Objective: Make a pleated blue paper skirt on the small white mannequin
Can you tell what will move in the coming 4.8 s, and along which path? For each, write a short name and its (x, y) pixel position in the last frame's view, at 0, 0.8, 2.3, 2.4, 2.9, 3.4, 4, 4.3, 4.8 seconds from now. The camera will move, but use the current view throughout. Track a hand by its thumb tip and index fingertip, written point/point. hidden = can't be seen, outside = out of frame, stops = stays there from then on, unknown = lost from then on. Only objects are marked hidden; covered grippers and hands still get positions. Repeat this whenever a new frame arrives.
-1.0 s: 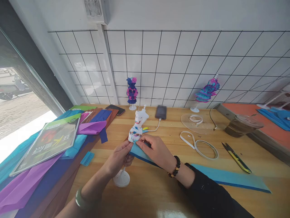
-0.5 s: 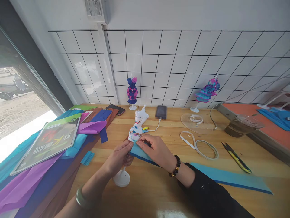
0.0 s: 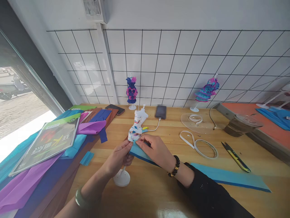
long blue paper strip: (200, 170) (200, 170) (197, 168) (196, 167) (195, 167) (193, 165) (190, 165) stops
left hand: (134, 142)/(131, 150) (135, 142)/(132, 150) (130, 142)/(132, 131) (129, 142)/(130, 129) (134, 144)/(130, 130) (131, 144)/(127, 130) (131, 143)/(127, 130) (132, 144)/(128, 131) (133, 145)/(130, 132)
right hand: (138, 142)/(138, 146) (138, 142)/(138, 145) (135, 145)/(137, 147) (136, 145)/(137, 147) (136, 147)/(136, 146) (136, 150)/(135, 151) (136, 148)/(132, 150) (137, 147)/(136, 147) (138, 146)/(138, 147)

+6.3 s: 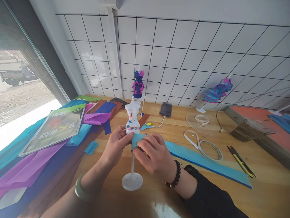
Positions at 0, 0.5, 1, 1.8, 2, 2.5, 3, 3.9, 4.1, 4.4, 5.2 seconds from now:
left hand: (134, 132)/(133, 128) (134, 131)/(132, 126) (139, 136)/(134, 126) (139, 138)/(137, 127) (140, 138)/(137, 126) (140, 138)/(136, 127) (140, 139)/(136, 127) (139, 140)/(135, 126) (139, 140)/(135, 126) (139, 140)/(134, 125) (137, 140)/(135, 126)
right hand: (138, 149)/(137, 154) (140, 149)/(138, 145) (142, 138)/(146, 141) (142, 140)/(144, 141) stops

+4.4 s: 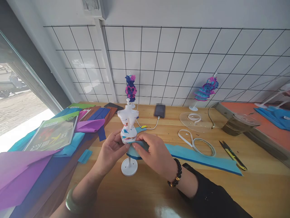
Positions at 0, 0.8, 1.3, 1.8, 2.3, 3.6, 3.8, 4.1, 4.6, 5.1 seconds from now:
small white mannequin on a stand: (129, 135) (128, 136) (128, 135) (126, 135) (127, 135) (128, 135) (128, 135) (127, 135) (122, 134) (124, 135)
long blue paper strip: (183, 153) (184, 154) (184, 154) (182, 155) (179, 154) (180, 157) (180, 156) (180, 156) (179, 156) (179, 159)
left hand: (131, 144)/(126, 130) (129, 144)/(127, 130) (130, 144)/(127, 131) (129, 143)/(125, 131) (129, 143)/(125, 130) (130, 144)/(126, 132) (129, 144)/(126, 131) (131, 145)/(126, 131) (126, 139)/(121, 130) (127, 139)/(123, 133)
right hand: (135, 144)/(135, 144) (135, 145)/(136, 144) (135, 145)/(135, 144) (134, 147)/(134, 149) (133, 148)/(131, 151) (135, 144)/(133, 145) (134, 144)/(133, 145) (134, 145)/(133, 146) (132, 147)/(132, 139) (131, 153)/(130, 157)

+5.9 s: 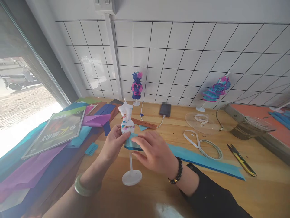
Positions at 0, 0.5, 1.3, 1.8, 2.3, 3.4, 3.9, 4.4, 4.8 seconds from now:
small white mannequin on a stand: (128, 128) (132, 130) (134, 131) stops
left hand: (131, 131)/(128, 126) (135, 134)/(133, 127) (137, 138)/(135, 126) (136, 139)/(134, 127) (136, 138)/(133, 127) (136, 139)/(133, 128) stops
right hand: (135, 151)/(133, 142) (140, 137)/(140, 140) (141, 140)/(141, 141) (140, 140)/(140, 141) (140, 141)/(139, 142) (140, 140)/(139, 142) (138, 143)/(141, 147) (140, 142)/(138, 145) (139, 141)/(139, 142)

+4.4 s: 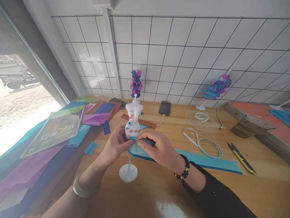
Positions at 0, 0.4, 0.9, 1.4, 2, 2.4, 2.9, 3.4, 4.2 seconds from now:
long blue paper strip: (184, 154) (184, 154) (184, 155) (184, 155) (179, 153) (178, 152) (178, 153) (188, 157) (184, 154)
left hand: (135, 140)/(133, 127) (136, 140)/(133, 127) (136, 140)/(134, 127) (136, 140)/(134, 128) (133, 133)/(129, 129) (134, 134)/(131, 130) (133, 133)/(133, 126) (133, 134)/(134, 126) (136, 139)/(135, 126)
right hand: (140, 141)/(138, 144) (139, 140)/(139, 141) (139, 139)/(139, 140) (139, 140)/(141, 141) (137, 149)/(134, 150) (135, 155)/(135, 159) (143, 143)/(139, 136) (139, 139)/(138, 136) (138, 141)/(141, 141)

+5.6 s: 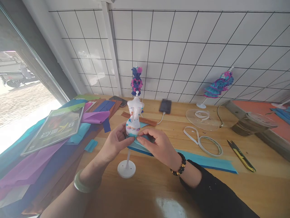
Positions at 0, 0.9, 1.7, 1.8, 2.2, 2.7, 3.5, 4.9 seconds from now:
long blue paper strip: (182, 153) (181, 153) (178, 154) (177, 155) (179, 152) (185, 151) (179, 150) (178, 149)
left hand: (136, 138)/(135, 124) (135, 137)/(134, 126) (134, 132)/(135, 125) (134, 132)/(135, 125) (131, 131)/(133, 126) (134, 136)/(134, 126) (135, 135)/(137, 122) (136, 138)/(138, 126)
right hand: (139, 138)/(138, 138) (138, 138)/(139, 138) (136, 150)/(135, 152) (135, 151)/(135, 153) (143, 142)/(140, 136) (138, 138)/(140, 143) (138, 138)/(139, 140) (139, 139)/(139, 140)

